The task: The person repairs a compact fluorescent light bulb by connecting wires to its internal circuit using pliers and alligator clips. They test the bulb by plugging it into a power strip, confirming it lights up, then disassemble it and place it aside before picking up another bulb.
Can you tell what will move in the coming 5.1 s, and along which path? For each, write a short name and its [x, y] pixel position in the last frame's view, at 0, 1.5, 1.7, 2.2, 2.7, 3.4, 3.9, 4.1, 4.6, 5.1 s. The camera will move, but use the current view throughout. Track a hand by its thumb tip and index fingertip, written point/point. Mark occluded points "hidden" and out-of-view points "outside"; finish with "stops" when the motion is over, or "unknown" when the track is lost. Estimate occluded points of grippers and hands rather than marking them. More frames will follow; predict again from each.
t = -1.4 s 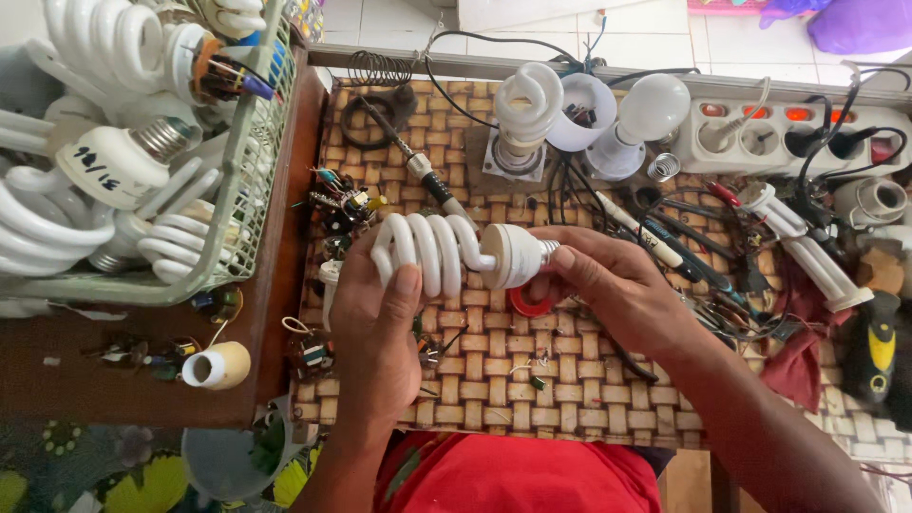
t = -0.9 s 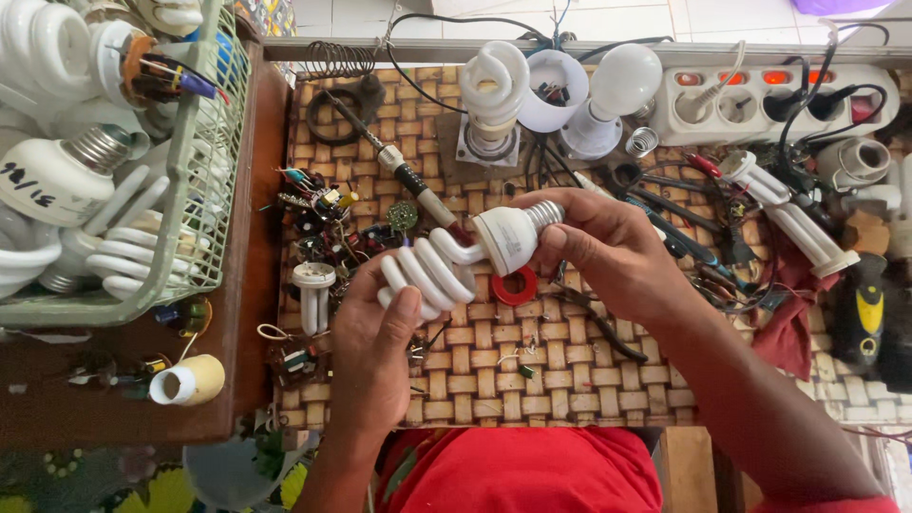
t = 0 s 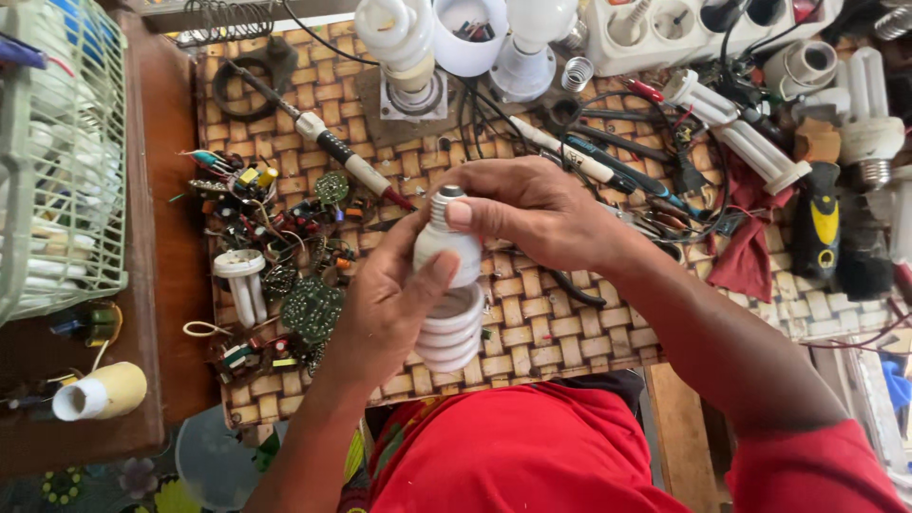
white spiral CFL bulb with screw base: [449, 282] [583, 191] [578, 195] [545, 209] [532, 225] [809, 251] [804, 248] [777, 235] [714, 217] [701, 224]
left hand: [450, 260]/[454, 204] [624, 144]/[622, 132] [607, 147]/[613, 140] [587, 161]/[586, 153] [579, 179]/[578, 173] outside/[881, 199] outside/[872, 201] [888, 218]/[844, 212] [814, 183]/[756, 176] [778, 184]/[721, 146]
right hand: [449, 211]/[437, 221] [672, 98]/[657, 62] [673, 96]/[650, 67] [674, 98]/[646, 83] [663, 127]/[634, 107] outside outside outside outside outside

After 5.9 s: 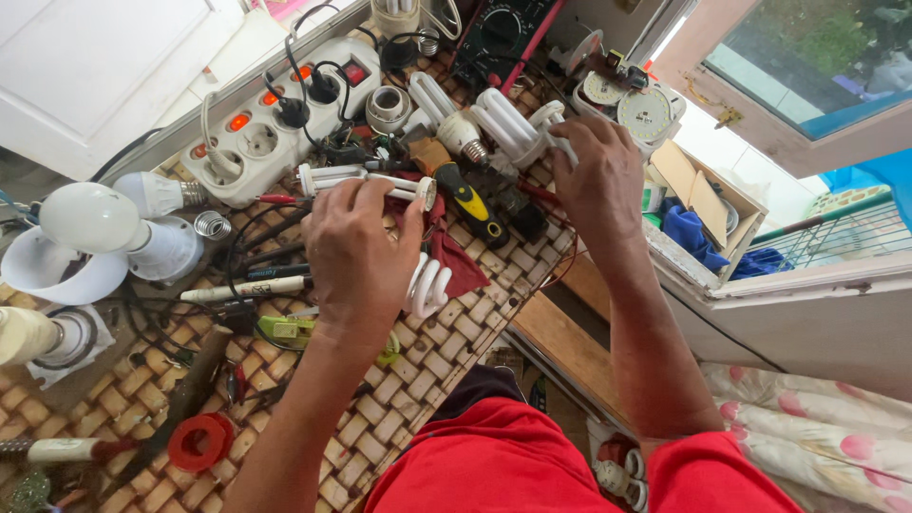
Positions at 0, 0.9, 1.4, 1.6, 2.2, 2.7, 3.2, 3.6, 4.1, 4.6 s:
white spiral CFL bulb with screw base: [416, 278] [404, 258] stops
U-tube lamp section with open round cap: [559, 135] [445, 188] [278, 389] [231, 445] outside outside outside outside outside outside
left hand: [419, 209]/[390, 190] [433, 247]/[392, 191] [311, 415]/[266, 354] [267, 466]/[214, 410] outside/[129, 512] outside outside outside outside outside
right hand: [557, 152]/[554, 131] [467, 227]/[474, 184] [316, 410]/[295, 368] [276, 400]/[265, 386] [157, 491]/[165, 488] outside outside outside outside outside

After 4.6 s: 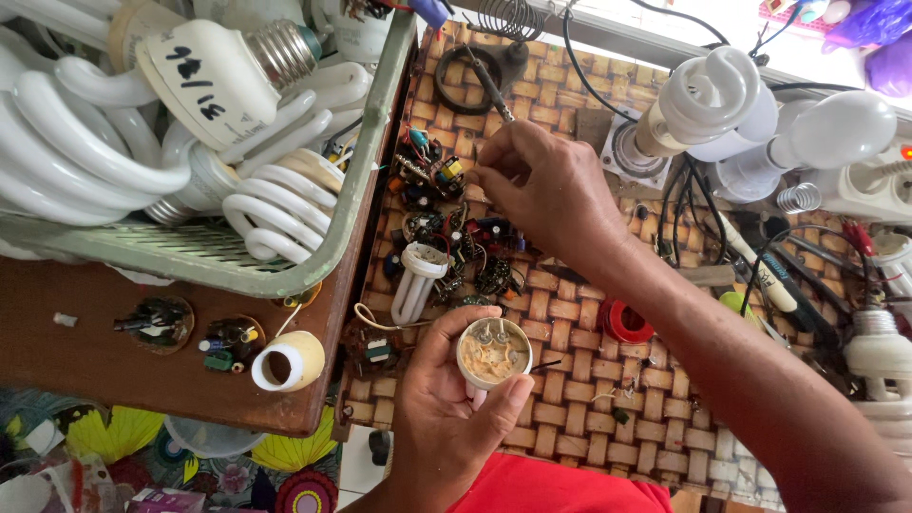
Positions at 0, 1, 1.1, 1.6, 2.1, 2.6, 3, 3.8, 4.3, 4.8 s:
U-tube lamp section with open round cap: [492, 356] [565, 393] [582, 393] [614, 403] [623, 409] [624, 405] [641, 408] [641, 412] [652, 411] [662, 408]
round ballast circuit board with yellow components: [450, 174] [625, 343] [636, 350] [650, 394] [650, 408] [654, 399] [667, 408] [669, 401] [668, 382] [665, 363]
left hand: [525, 384]/[497, 319] [587, 437]/[573, 348] [599, 429]/[586, 348] [663, 448]/[626, 353] [681, 462]/[648, 368] [679, 456]/[645, 363] [684, 445]/[664, 368] [690, 429]/[669, 373] [694, 412]/[665, 362] [697, 419]/[654, 349]
right hand: [472, 174]/[487, 168] [684, 346]/[697, 317] [696, 354]/[709, 329] [711, 405]/[707, 377] [710, 422]/[709, 399] [718, 416]/[715, 391] [735, 414]/[732, 397] [800, 421]/[797, 386] [710, 418]/[708, 398] [673, 405]/[689, 392]

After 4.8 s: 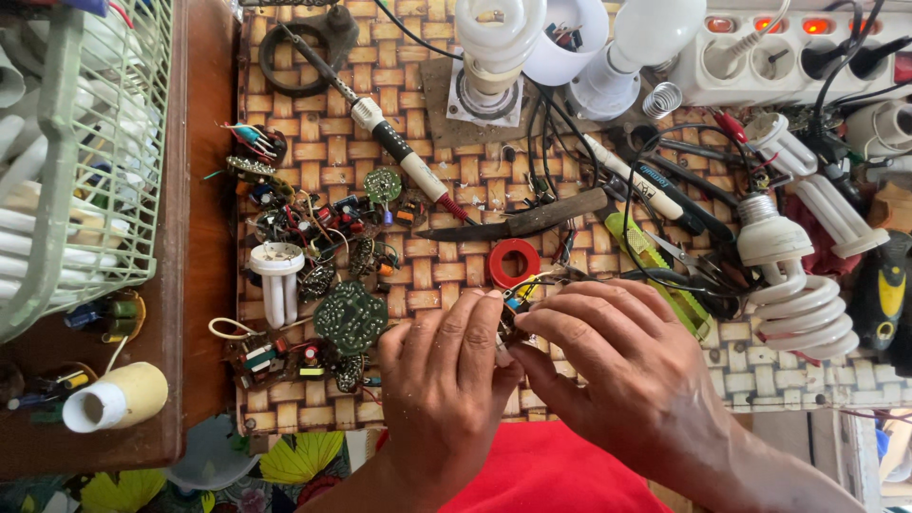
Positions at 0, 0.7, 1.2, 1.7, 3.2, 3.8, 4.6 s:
U-tube lamp section with open round cap: [502, 351] [498, 351] [504, 366] [502, 391] [496, 373] [497, 348] [492, 358]
round ballast circuit board with yellow components: [519, 304] [533, 329] [555, 363] [556, 405] [555, 383] [527, 316] [545, 344]
left hand: [528, 354]/[496, 293] [538, 364]/[513, 300] [548, 401]/[547, 326] [545, 438]/[557, 384] [542, 418]/[549, 361] [547, 362]/[499, 295] [549, 385]/[521, 310]
right hand: [514, 345]/[525, 328] [564, 326]/[547, 302] [576, 329]/[546, 325] [543, 370]/[530, 379] [551, 350]/[528, 342] [507, 370]/[534, 337] [573, 352]/[559, 324]

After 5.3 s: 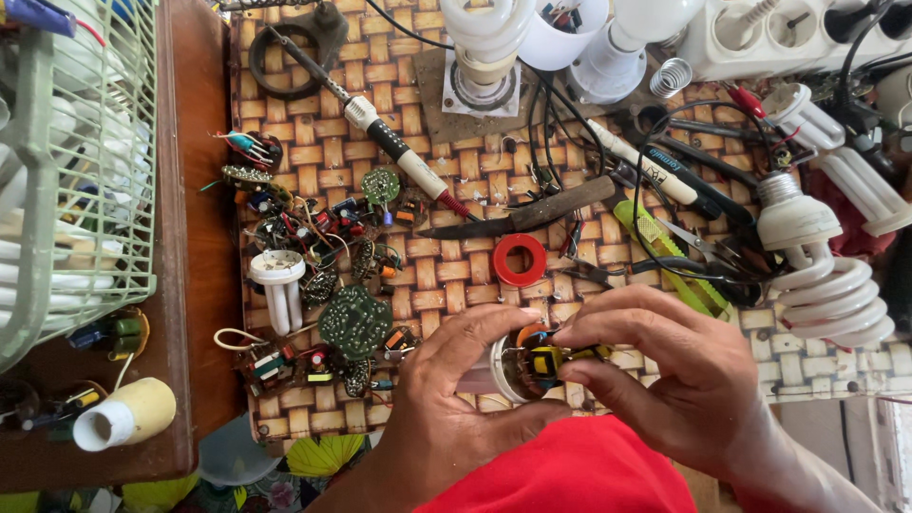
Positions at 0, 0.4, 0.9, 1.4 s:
white spiral CFL bulb with screw base: [815, 262] [815, 262] [815, 262] [867, 250]
U-tube lamp section with open round cap: [502, 366] [507, 363] [508, 336] [689, 315]
round ballast circuit board with yellow components: [546, 359] [549, 357] [539, 322] [729, 303]
left hand: [562, 414]/[529, 318] [572, 392]/[537, 315] [558, 353]/[534, 293] [743, 345]/[728, 277]
right hand: [566, 371]/[565, 342] [572, 359]/[566, 331] [836, 293]/[892, 269] [861, 301]/outside

